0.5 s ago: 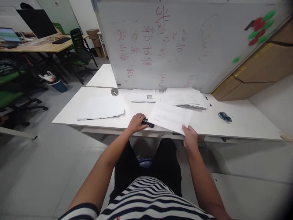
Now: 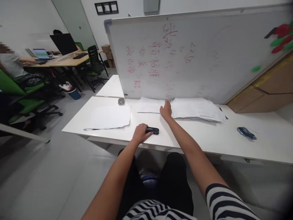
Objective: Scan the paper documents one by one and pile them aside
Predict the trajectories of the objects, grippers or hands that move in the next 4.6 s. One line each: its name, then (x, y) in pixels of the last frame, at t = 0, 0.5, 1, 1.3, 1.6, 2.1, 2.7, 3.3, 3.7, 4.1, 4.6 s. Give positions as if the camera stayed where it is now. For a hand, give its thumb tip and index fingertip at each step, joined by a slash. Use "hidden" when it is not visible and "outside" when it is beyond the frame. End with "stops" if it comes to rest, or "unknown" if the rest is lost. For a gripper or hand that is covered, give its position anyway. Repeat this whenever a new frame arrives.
set of white printed sheets: (193, 108) (194, 107) (194, 107) (198, 107) (198, 108) (197, 109) (193, 106) (176, 151) (175, 152) (176, 155) (174, 129)
left hand: (152, 132)/(148, 128) (151, 131)/(149, 128) (151, 131)/(149, 127) (151, 131)/(149, 127) (151, 131)/(149, 127) (152, 131)/(149, 127) (151, 129)/(147, 126) (152, 142)/(146, 134) (158, 151)/(158, 155) (162, 158)/(159, 155) (159, 132)/(155, 125)
right hand: (163, 106)/(165, 101) (183, 119)/(184, 113) (188, 117)/(187, 113) (192, 115)/(194, 111) (185, 114)/(193, 111) (186, 113)/(191, 111) (193, 116)/(191, 115) (190, 161)/(188, 160) (191, 165)/(190, 163) (187, 155)/(185, 151) (189, 138)/(188, 133)

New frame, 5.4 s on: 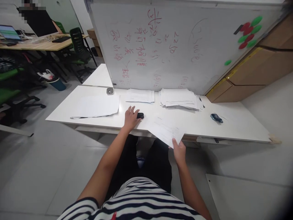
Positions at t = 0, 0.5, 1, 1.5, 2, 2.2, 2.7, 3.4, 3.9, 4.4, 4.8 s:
set of white printed sheets: (167, 130) (156, 130) (150, 130) (151, 133) (151, 133) (160, 131) (141, 96) stops
left hand: (141, 119)/(139, 112) (140, 119)/(139, 114) (138, 114)/(139, 117) (144, 110)/(141, 105) (132, 107)/(135, 110) (133, 112)/(134, 117) (132, 111)/(134, 113) stops
right hand: (173, 139)/(173, 137) (165, 137)/(164, 136) (159, 134)/(157, 134) (158, 137)/(157, 136) (162, 138)/(160, 138) (173, 133)/(171, 133) (147, 99)/(148, 97) (167, 103)/(172, 100) (169, 102)/(170, 101) stops

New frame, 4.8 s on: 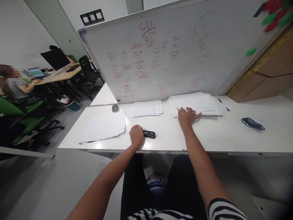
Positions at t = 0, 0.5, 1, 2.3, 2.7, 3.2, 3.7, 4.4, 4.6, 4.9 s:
set of white printed sheets: (194, 103) (195, 104) (192, 104) (159, 159) (161, 165) (146, 149) (149, 156) (179, 166) (174, 165) (172, 164)
left hand: (140, 127)/(142, 131) (140, 127)/(143, 131) (140, 127)/(143, 130) (145, 163)/(147, 164) (143, 165)/(144, 165) (133, 145)/(134, 140) (132, 151)/(136, 151) (147, 136)/(149, 129) (147, 135)/(149, 129) (146, 136)/(149, 131)
right hand: (181, 111)/(181, 109) (180, 111)/(180, 109) (181, 109)/(180, 109) (178, 165)/(174, 162) (178, 159)/(177, 152) (161, 147)/(161, 140) (168, 159)/(167, 156) (190, 185)/(191, 179) (186, 184)/(187, 178) (184, 183)/(185, 177)

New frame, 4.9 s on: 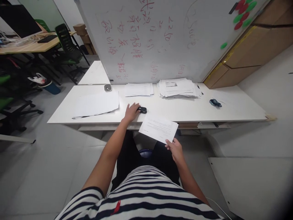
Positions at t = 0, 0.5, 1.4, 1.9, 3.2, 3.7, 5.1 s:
set of white printed sheets: (158, 128) (158, 129) (159, 128) (153, 121) (151, 120) (152, 120) (149, 120)
left hand: (139, 110)/(141, 107) (139, 111)/(141, 107) (139, 111)/(141, 106) (139, 110)/(141, 106) (140, 111)/(142, 106) (144, 108)/(142, 108) (147, 110)/(141, 105)
right hand: (166, 139)/(167, 138) (167, 139)/(166, 139) (170, 137)/(167, 138) (164, 129)/(161, 131) (160, 127)/(158, 129) stops

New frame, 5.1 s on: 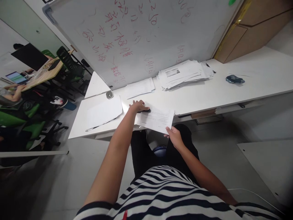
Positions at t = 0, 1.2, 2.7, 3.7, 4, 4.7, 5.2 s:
set of white printed sheets: (155, 119) (155, 119) (167, 124) (138, 86) (137, 86) stops
left hand: (150, 109)/(144, 105) (150, 109)/(142, 106) (143, 101)/(142, 103) (140, 105)/(141, 106) stops
right hand: (166, 127)/(165, 128) (166, 127)/(164, 128) (182, 128)/(181, 130) (148, 85)/(148, 85) unknown

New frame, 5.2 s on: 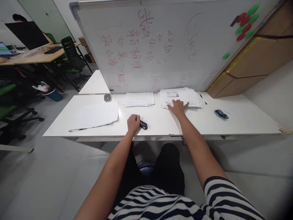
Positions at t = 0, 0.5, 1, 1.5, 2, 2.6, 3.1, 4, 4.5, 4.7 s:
printed sheets with a dark picture: (179, 97) (179, 97) (179, 97) (179, 97) (180, 97) (180, 97) (179, 97) (179, 95) (170, 124) (163, 133)
left hand: (139, 116)/(139, 118) (138, 116)/(139, 118) (138, 116)/(139, 118) (138, 116)/(139, 118) (138, 116)/(139, 118) (139, 116)/(139, 118) (138, 116)/(139, 118) (138, 116)/(139, 118) (135, 117)/(137, 115) (139, 130)/(137, 125)
right hand: (168, 104)/(173, 101) (169, 103)/(172, 102) (171, 102)/(172, 102) (169, 100)/(171, 101) (166, 101)/(171, 102) (168, 100)/(170, 101) (168, 99)/(171, 101) (175, 96)/(176, 98) (190, 139)/(181, 137) (180, 143)/(174, 142)

